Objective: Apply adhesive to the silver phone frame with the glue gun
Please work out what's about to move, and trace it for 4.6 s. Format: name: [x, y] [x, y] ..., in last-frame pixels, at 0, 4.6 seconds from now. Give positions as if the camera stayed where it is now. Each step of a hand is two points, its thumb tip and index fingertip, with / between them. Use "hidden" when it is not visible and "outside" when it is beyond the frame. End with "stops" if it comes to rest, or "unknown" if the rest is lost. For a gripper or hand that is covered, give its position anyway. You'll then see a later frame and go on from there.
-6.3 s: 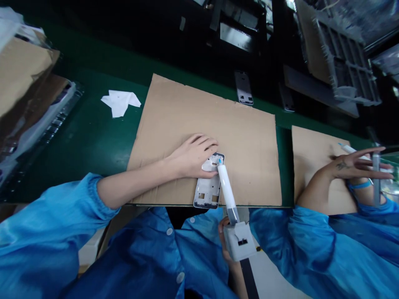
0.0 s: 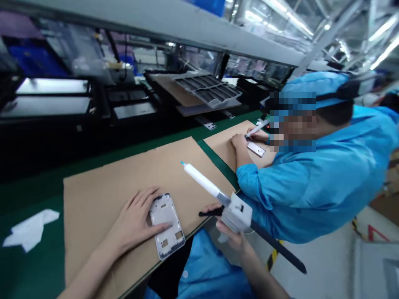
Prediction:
glue gun with white tube: [233, 211] [221, 177]
left hand: [168, 222]/[162, 195] [103, 293]/[139, 257]
right hand: [214, 222]/[207, 213] [209, 187]/[206, 180]

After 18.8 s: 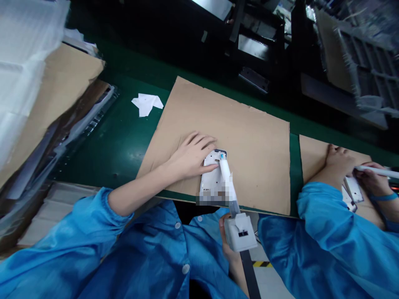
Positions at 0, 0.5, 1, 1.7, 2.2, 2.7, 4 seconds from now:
glue gun with white tube: hidden hidden [231, 223] [231, 220] [231, 218] [233, 218] [296, 200]
left hand: [217, 165]/[217, 150] [217, 165]/[217, 149] [218, 165]/[217, 148] [218, 165]/[216, 149] [218, 165]/[217, 148] [218, 165]/[216, 149] [210, 204]/[218, 191]

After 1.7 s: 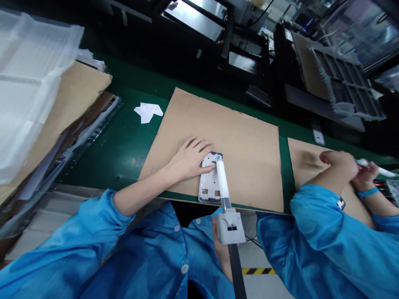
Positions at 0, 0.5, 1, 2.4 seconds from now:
glue gun with white tube: [230, 224] [230, 222] [232, 222] [287, 196]
left hand: [215, 166]/[213, 152] [215, 166]/[213, 151] [215, 166]/[213, 152] [208, 203]/[216, 191]

